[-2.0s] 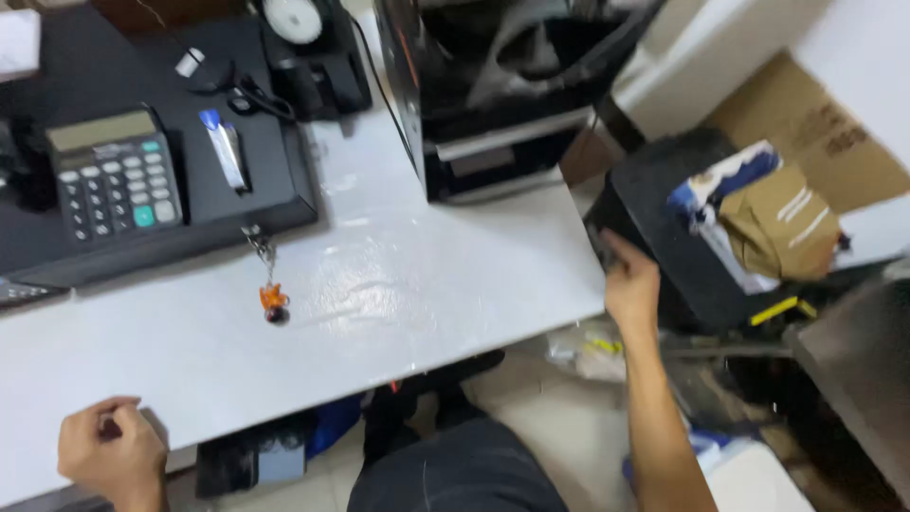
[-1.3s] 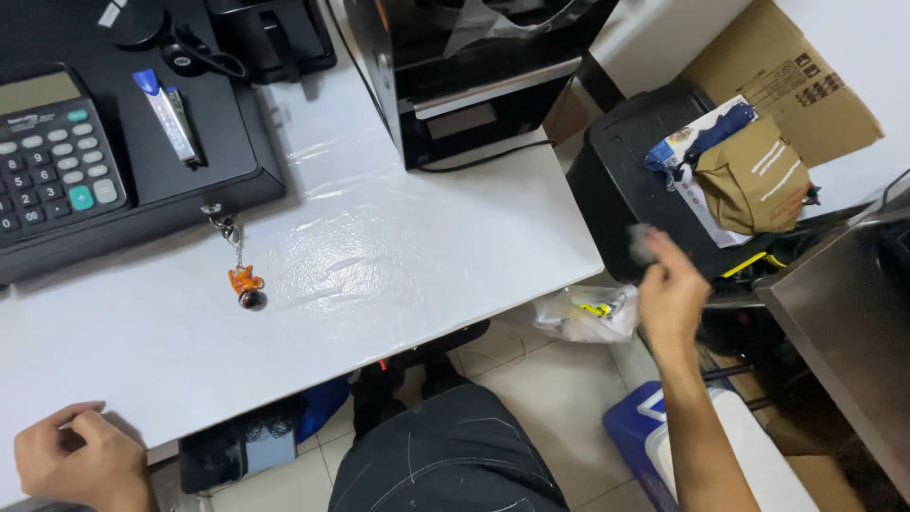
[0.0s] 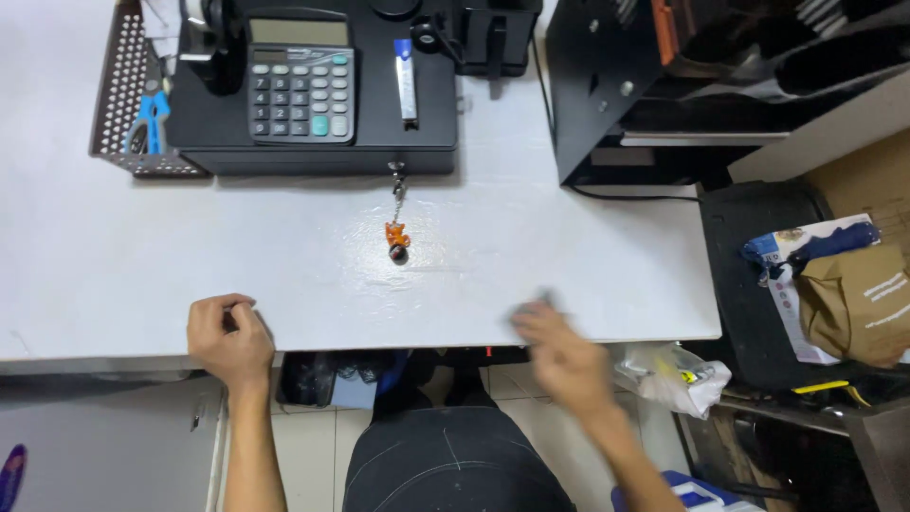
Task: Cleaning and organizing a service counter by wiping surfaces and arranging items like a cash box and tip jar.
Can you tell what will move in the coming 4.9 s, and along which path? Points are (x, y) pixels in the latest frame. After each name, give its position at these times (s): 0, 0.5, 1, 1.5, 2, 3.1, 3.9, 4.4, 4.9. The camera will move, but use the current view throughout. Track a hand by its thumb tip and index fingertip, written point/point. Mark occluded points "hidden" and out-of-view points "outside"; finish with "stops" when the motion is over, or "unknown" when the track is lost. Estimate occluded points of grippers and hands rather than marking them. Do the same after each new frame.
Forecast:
gray cleaning cloth: (536, 311) (437, 307) (519, 293) (450, 263) (464, 236) (459, 280) (459, 277) (441, 276) (370, 133)
silver and blue stapler: (407, 82) (407, 82) (407, 82) (407, 82) (394, 60) (457, 222) stops
black tape dispenser: (210, 43) (210, 43) (210, 43) (210, 43) (210, 43) (210, 43) (190, 73) (184, 169) (126, 247)
left hand: (233, 307)/(246, 304) (260, 309)/(273, 308) (319, 297)/(325, 286) (335, 294)/(338, 281) (412, 107)/(380, 64) (366, 208)/(368, 195) (175, 123)/outside (171, 234)/(140, 97) (120, 293)/(81, 184)
right hand: (547, 339)/(522, 322) (431, 344)/(413, 316) (513, 319)/(506, 302) (464, 285)/(435, 257) (487, 213)/(470, 204) (477, 266)/(465, 260) (478, 259)/(469, 248) (460, 249)/(454, 243) (353, 57)/(375, 33)

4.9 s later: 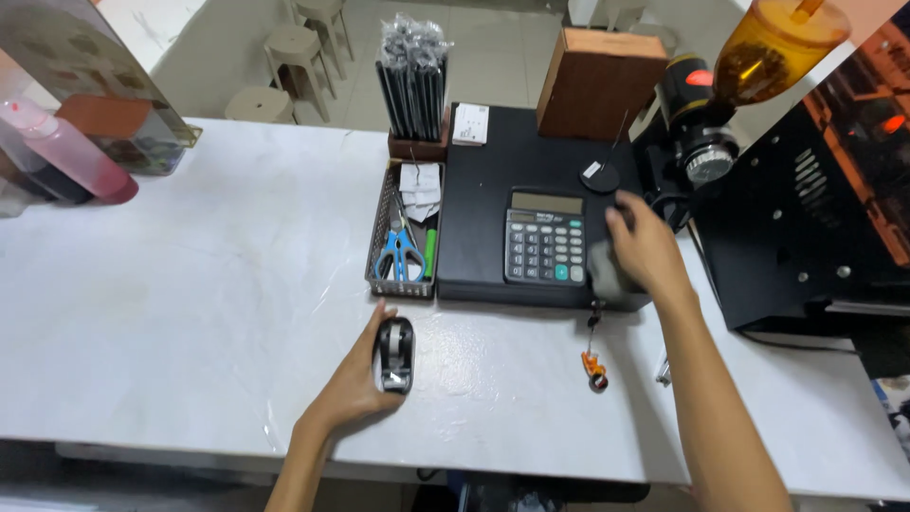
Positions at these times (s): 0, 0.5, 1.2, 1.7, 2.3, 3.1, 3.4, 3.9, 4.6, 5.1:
gray cleaning cloth: (607, 272) (550, 346) (601, 205) (572, 364) (537, 395) (538, 404) (541, 403) (534, 401) (536, 398) (543, 407)
black calculator: (545, 239) (495, 344) (482, 360) stops
receipt spike with round black base: (600, 176) (600, 176) (595, 172) (543, 329) (553, 347) stops
wooden tip box with slot: (600, 85) (600, 85) (600, 85) (600, 85) (600, 85) (498, 88) (237, 283) (245, 324) stops
white printed cards: (471, 124) (471, 124) (471, 124) (471, 124) (471, 124) (471, 124) (471, 124) (471, 124) (493, 133) (508, 139)
left hand: (399, 400)/(385, 302) (395, 388)/(366, 286) (399, 392)/(362, 291) (405, 388)/(356, 288) (536, 162)/(528, 119) (489, 127)/(446, 34) (252, 315)/(147, 299) (290, 321)/(168, 332) (479, 113)/(461, 92) (505, 162)/(494, 137)
right hand: (610, 216)/(619, 198) (536, 289)/(534, 287) (602, 153)/(640, 128) (576, 305)/(563, 310) (563, 365)/(578, 338) (565, 372)/(567, 353) (565, 369)/(564, 350) (556, 366)/(553, 350) (563, 375)/(554, 360) (565, 378)/(557, 363)

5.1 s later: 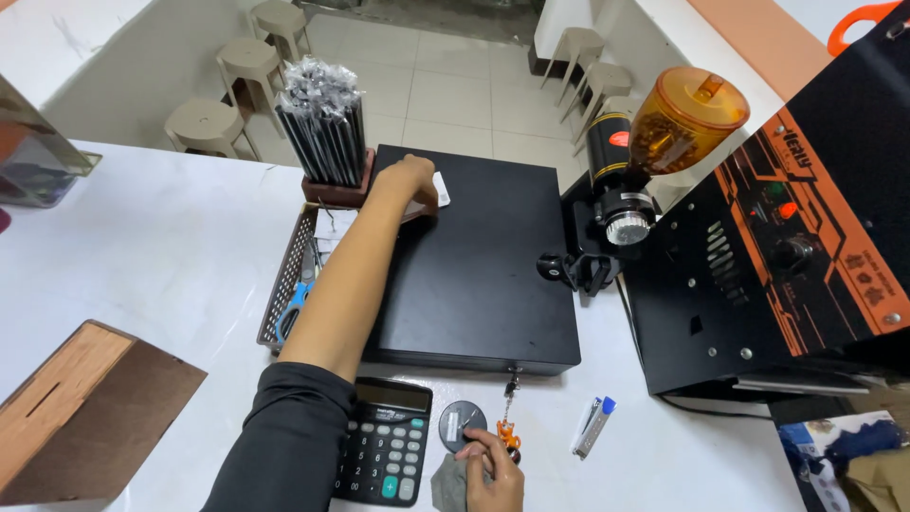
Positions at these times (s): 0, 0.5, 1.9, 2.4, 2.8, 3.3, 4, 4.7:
gray cleaning cloth: (449, 484) (449, 483) (485, 495) (549, 335) (409, 312) (357, 313) (516, 325) (385, 240)
white printed cards: (434, 192) (385, 312) outside outside stops
left hand: (427, 216)/(419, 188) (376, 349)/(369, 309) outside (354, 385)/(347, 358) (336, 339)/(337, 327) (343, 342)/(336, 322) (330, 335)/(328, 308) (327, 347)/(329, 323)
right hand: (476, 450)/(470, 433) (473, 445)/(470, 429) (502, 477)/(505, 450) (543, 358)/(543, 327) (437, 335)/(400, 294) (379, 344)/(351, 316) (548, 347)/(516, 323) (432, 261)/(366, 249)

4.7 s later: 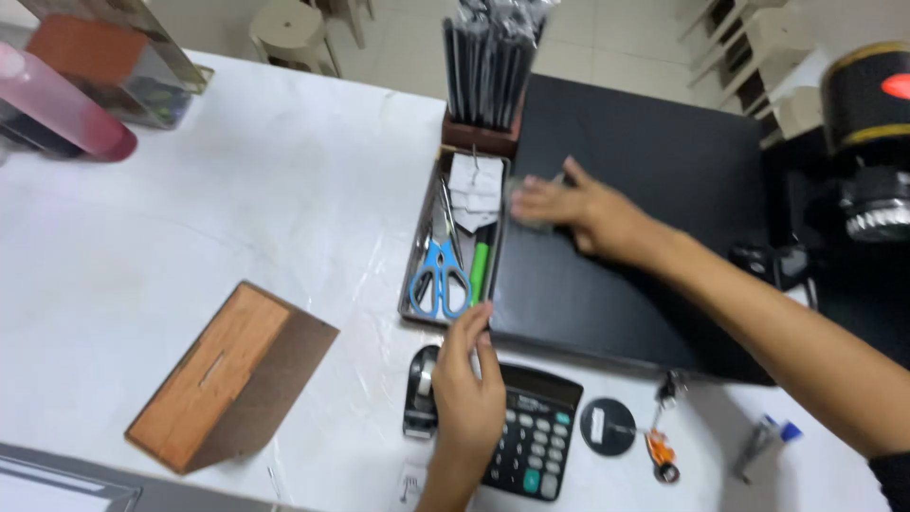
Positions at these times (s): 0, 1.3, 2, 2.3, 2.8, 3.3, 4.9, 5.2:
gray cleaning cloth: (535, 201) (567, 302) (577, 200) (629, 347) (627, 153) (617, 182) (727, 195) (742, 147)
left hand: (479, 332)/(479, 304) (479, 311)/(460, 280) (479, 309)/(465, 285) (479, 309)/(470, 282) (477, 320)/(471, 296) (475, 308)/(470, 292) (482, 303)/(475, 287) (483, 301)/(476, 288)
right hand: (587, 232)/(514, 211) (629, 339)/(551, 322) (618, 239)/(558, 212) (683, 386)/(618, 371) (674, 184)/(621, 155) (652, 219)/(599, 184) (690, 168)/(725, 168) (697, 129)/(698, 125)

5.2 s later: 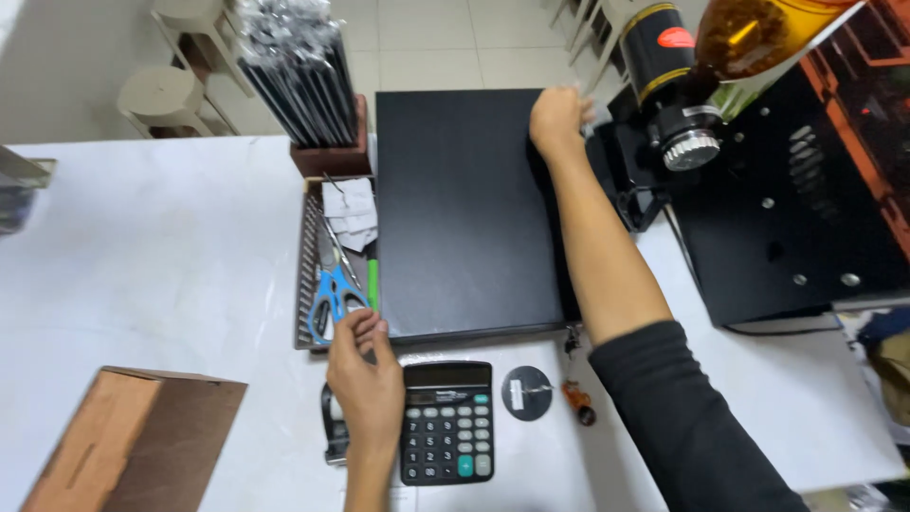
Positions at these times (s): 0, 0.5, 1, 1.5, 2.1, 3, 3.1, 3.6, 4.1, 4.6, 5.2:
gray cleaning cloth: (593, 112) (562, 238) (613, 241) (628, 281) (415, 296) (408, 304) (396, 305) (547, 189) (438, 161) (567, 87) (555, 88)
left hand: (378, 325)/(370, 314) (377, 319)/(367, 308) (378, 327)/(365, 315) (379, 327)/(361, 317) (374, 329)/(357, 321) (370, 338)/(359, 322) (365, 337)/(353, 320) (400, 265)/(388, 250) (389, 262)/(373, 243) (390, 260)/(383, 241) (390, 265)/(386, 244)
right hand: (550, 107)/(552, 102) (567, 277)/(542, 224) (595, 254)/(603, 217) (631, 321)/(609, 266) (450, 331)/(387, 316) (433, 347)/(386, 335) (414, 343)/(371, 327) (531, 204)/(550, 172) (449, 186)/(423, 158) (542, 108)/(553, 80) (530, 100)/(532, 74)

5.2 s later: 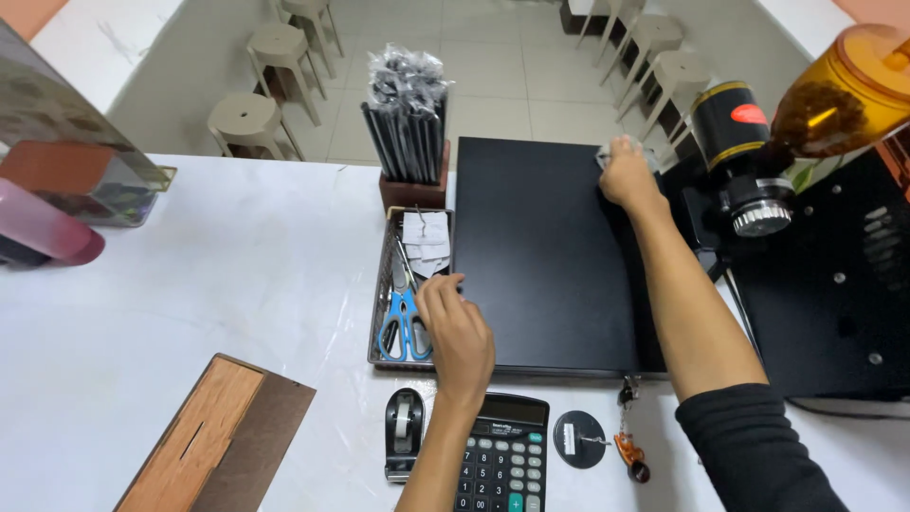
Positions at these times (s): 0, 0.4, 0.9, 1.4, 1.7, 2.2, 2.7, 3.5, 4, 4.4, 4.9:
gray cleaning cloth: (626, 154) (489, 220) (548, 163) (542, 152) (601, 214) (692, 365) outside (606, 501) (643, 501) (704, 398) (711, 498)
black tape dispenser: (402, 434) (402, 434) (402, 434) (402, 434) (402, 434) (402, 434) (402, 434) (389, 453) (389, 457) (392, 453) (389, 450)
receipt spike with round black base: (579, 438) (579, 438) (579, 438) (579, 438) (579, 438) (579, 438) (579, 438) (571, 456) (595, 436) (659, 366) (661, 357)
left hand: (464, 299)/(463, 279) (457, 307)/(459, 276) (459, 313)/(465, 282) (454, 313)/(461, 283) (456, 319)/(463, 291) (457, 312)/(465, 290) (394, 473)/(347, 391) outside/(374, 405) outside/(378, 410) outside/(380, 408) (397, 510)/(371, 400)
right hand: (600, 162)/(605, 139) (491, 250)/(470, 224) (545, 188)/(523, 165) (549, 158)/(534, 141) (586, 235)/(592, 199) (695, 392)/(692, 357) outside/(694, 500) (611, 470)/(597, 456) (665, 467)/(641, 448) (728, 371)/(714, 351) (722, 470)/(713, 442)

